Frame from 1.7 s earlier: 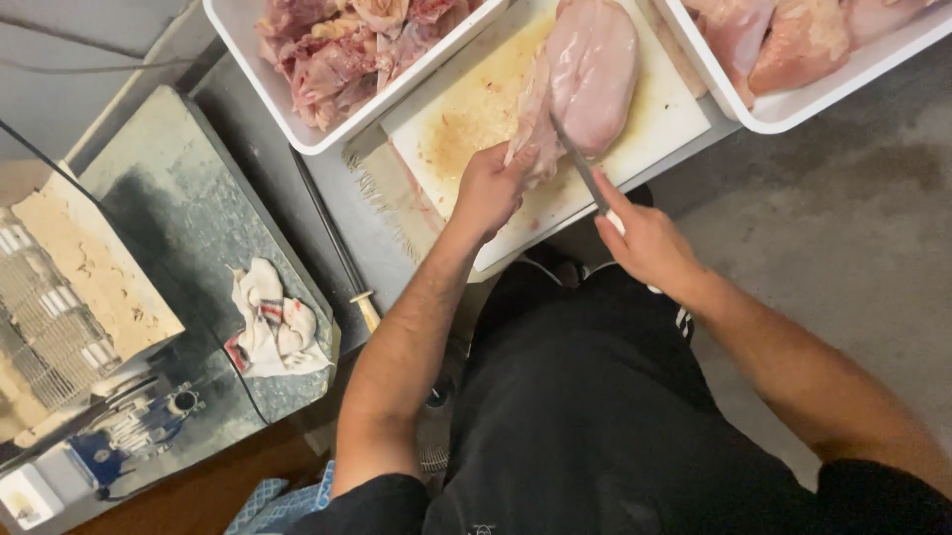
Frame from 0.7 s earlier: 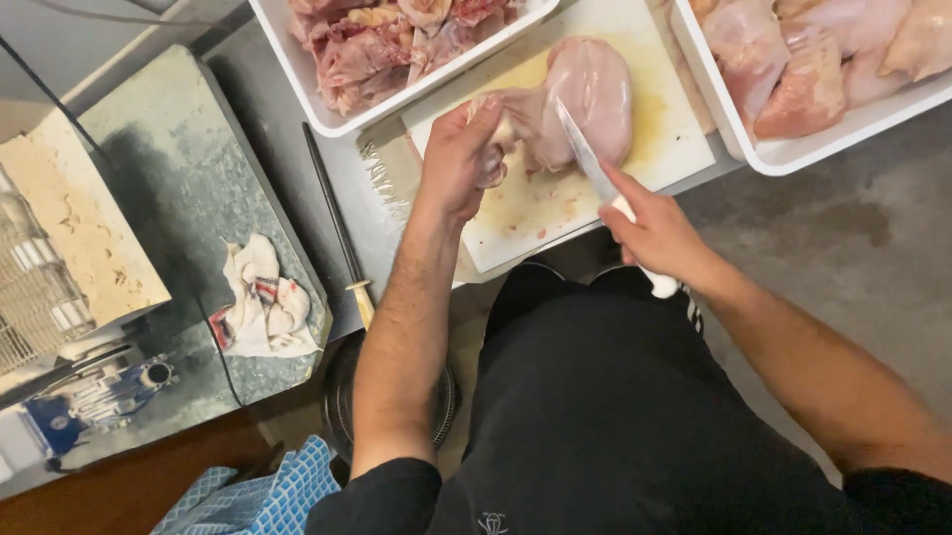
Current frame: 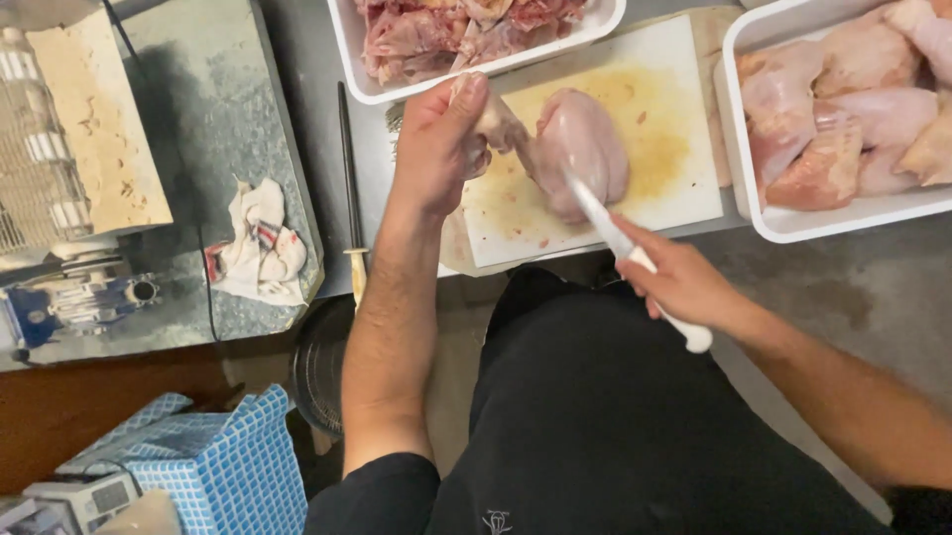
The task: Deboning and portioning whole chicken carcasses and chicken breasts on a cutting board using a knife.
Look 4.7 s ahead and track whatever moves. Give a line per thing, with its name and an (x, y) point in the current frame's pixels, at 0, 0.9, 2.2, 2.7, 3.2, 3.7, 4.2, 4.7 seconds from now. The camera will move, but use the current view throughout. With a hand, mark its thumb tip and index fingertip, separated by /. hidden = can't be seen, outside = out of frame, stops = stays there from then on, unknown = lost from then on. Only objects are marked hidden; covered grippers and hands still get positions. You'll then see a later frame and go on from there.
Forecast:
white-handled boning knife: (628, 253) (607, 233) (591, 186) (674, 207) (524, 137) (653, 158) (551, 145) (657, 183)
raw chicken leg piece: (580, 152) (548, 164) (507, 164) (533, 179) (526, 180) (522, 170) (529, 171) (553, 169)
strip of chicken skin: (498, 122) (419, 39) outside outside hidden hidden hidden hidden
left hand: (483, 79)/(498, 135) outside/(421, 57) (513, 189)/(482, 132) (532, 172)/(541, 154) (538, 188)/(547, 173) (531, 187)/(544, 172) (527, 183)/(545, 169) (532, 173)/(546, 156)
right hand: (620, 255)/(608, 204) (600, 248)/(583, 193) (581, 226)/(565, 184) (660, 238)/(673, 213) (546, 162)/(513, 127) (675, 193)/(635, 153) (579, 166)/(545, 138) (661, 215)/(645, 162)

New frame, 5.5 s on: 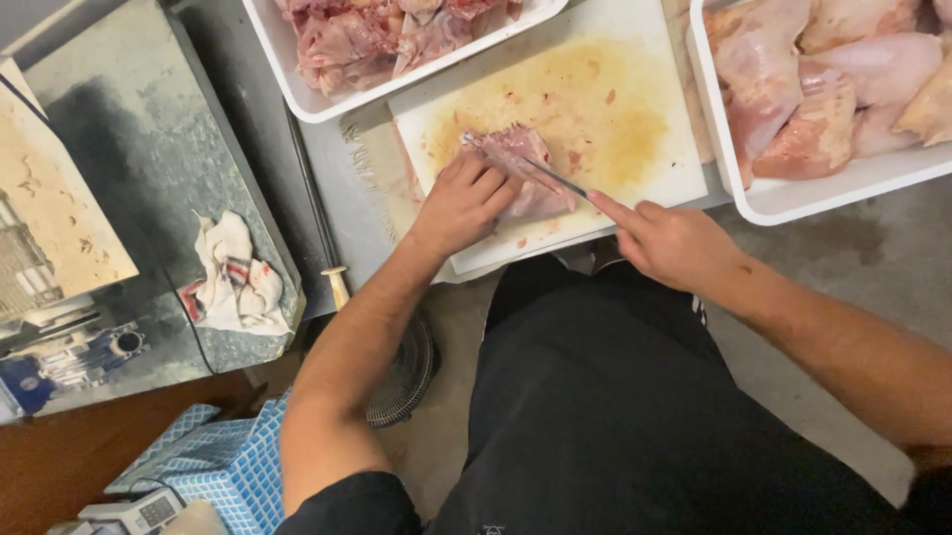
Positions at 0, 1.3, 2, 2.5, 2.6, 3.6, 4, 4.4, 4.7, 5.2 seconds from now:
white-handled boning knife: (583, 193) (566, 187) (629, 220) (663, 200) (623, 177) (667, 186) (574, 184) (607, 194) (611, 185) (616, 194)
raw chicken leg piece: (521, 171) (511, 177) (516, 173) (508, 169) (500, 171) (515, 185) (516, 180) (507, 182) (506, 176) (498, 177)
left hand: (502, 192)/(516, 183) (513, 201)/(508, 209) (494, 188)/(505, 190) (566, 218)/(572, 194) (548, 218)/(544, 203) (521, 226)/(525, 183) (499, 210)/(516, 172) (507, 209)/(512, 179) (497, 201)/(510, 179) (497, 204)/(511, 180)
right hand: (622, 234)/(588, 195) (616, 230)/(567, 185) (693, 255)/(639, 220) (637, 236)/(653, 212) (598, 220)/(617, 186) (648, 227)/(652, 203) (577, 208)/(592, 184) (617, 218)/(639, 202) (615, 205)/(634, 189) (626, 208)/(651, 196)

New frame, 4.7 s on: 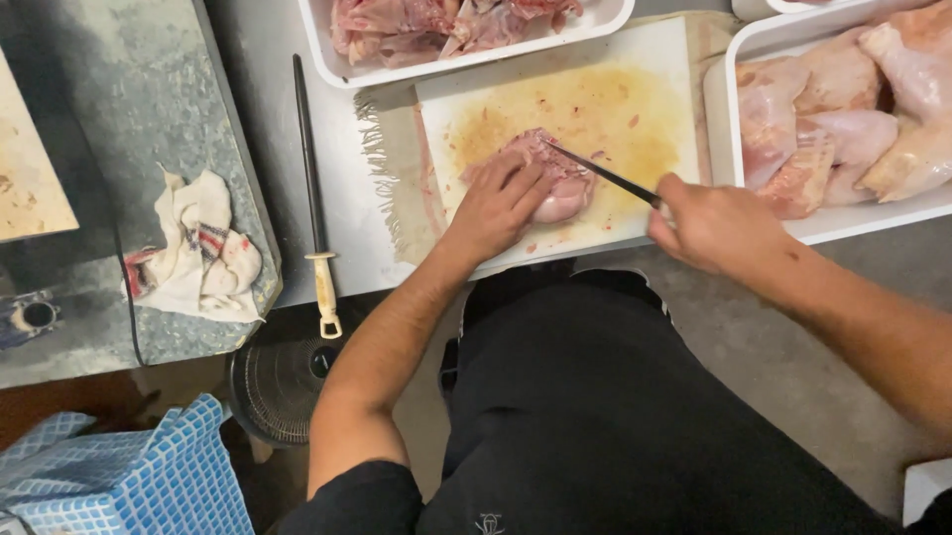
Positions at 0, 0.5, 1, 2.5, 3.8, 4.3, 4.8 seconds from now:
white-handled boning knife: (647, 198) (648, 207) (612, 183) (741, 147) (621, 248) (576, 217) (607, 243)
raw chicken leg piece: (544, 177) (539, 176) (527, 173) (516, 160) (556, 175) stops
left hand: (531, 200)/(549, 179) (536, 202)/(549, 181) (534, 200)/(548, 179) (544, 197)/(507, 164) (564, 200)/(556, 171) (570, 213)/(552, 168) (567, 216)/(557, 163)
right hand: (651, 217)/(667, 204) (659, 221)/(679, 213) (624, 200)/(646, 187) (752, 178)/(768, 158) (677, 294)/(626, 253) (608, 253)/(569, 208) (657, 290)/(611, 245)

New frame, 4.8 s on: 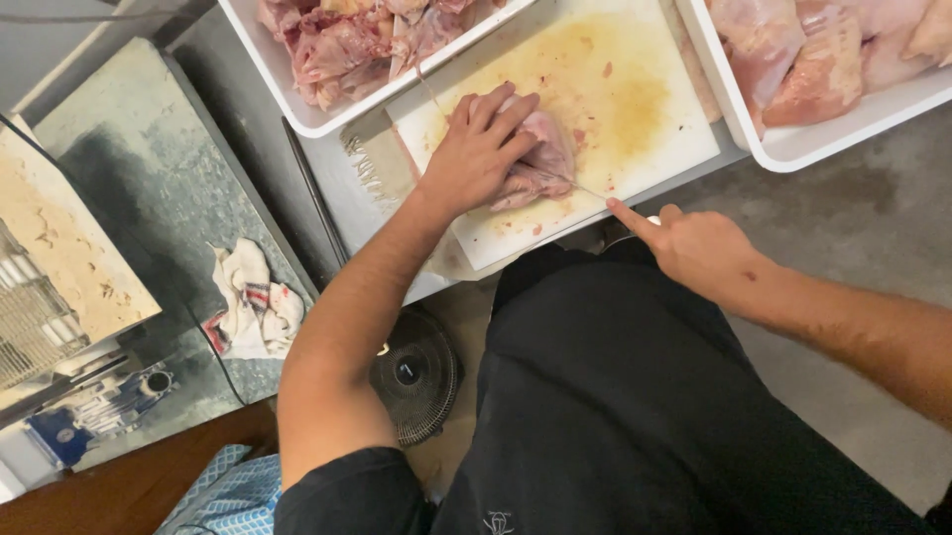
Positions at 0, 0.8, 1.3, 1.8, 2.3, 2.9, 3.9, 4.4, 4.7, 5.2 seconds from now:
white-handled boning knife: (610, 202) (704, 201) (736, 179) (703, 183) (658, 217) (576, 170) (744, 94) (601, 185) (546, 167) (521, 163)
raw chicken leg piece: (528, 153) (515, 147) (528, 131) (575, 132) (556, 138) (550, 150) (526, 149) (523, 150) (523, 150) (523, 138)
chicken leg bone: hidden hidden hidden (579, 134) (553, 148) (552, 165) (520, 159) (515, 163) (515, 167) (502, 166)
left hand: (541, 191)/(523, 140) (506, 152)/(475, 153) (541, 126)/(508, 136) (568, 160)/(531, 95) (560, 175)/(527, 150) (552, 184)/(528, 158) (520, 161)/(510, 152) (525, 180)/(500, 145) (525, 182)/(500, 145) (520, 182)/(491, 155)
right hand: (678, 237)/(613, 204) (714, 232)/(705, 182) (747, 209)/(729, 156) (728, 217)/(722, 174) (686, 247)/(677, 236) (577, 195)/(583, 225) (690, 141)/(692, 141) (606, 210)/(613, 179) (549, 198)/(558, 169) (527, 195)/(548, 185)

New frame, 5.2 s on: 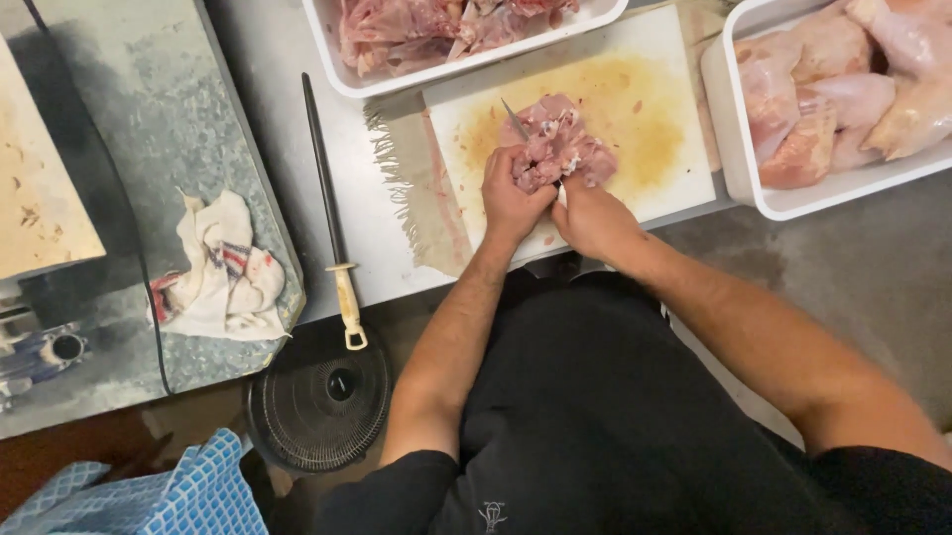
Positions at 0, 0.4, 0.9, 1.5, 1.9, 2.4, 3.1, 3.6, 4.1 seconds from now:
white-handled boning knife: (550, 171) (581, 167) (574, 170) (628, 148) (540, 167) (560, 166) (527, 193) (530, 200) (536, 233)
raw chicken leg piece: (562, 146) (564, 149) (578, 128) (554, 138) (539, 141) (534, 150) (540, 145) (528, 154) (535, 149)
chicken leg bone: (535, 168) (527, 152) (531, 150) (562, 167) (548, 199) (495, 196) (481, 177) (419, 214) (322, 155)
left hand: (548, 187)/(529, 155) (549, 175)/(529, 148) (579, 148)/(547, 141) (555, 177)/(545, 145) (544, 191)/(541, 174) (515, 191)/(487, 174) (506, 187)/(478, 171) (431, 205)/(400, 197) (370, 159)/(300, 118)
right hand: (552, 201)/(570, 197) (587, 189)/(602, 176) (579, 188)/(592, 189) (625, 167)/(633, 165) (555, 175)/(566, 171) (559, 182)/(571, 183) (516, 198)/(521, 211) (525, 199)/(538, 206) (521, 233)/(529, 245)

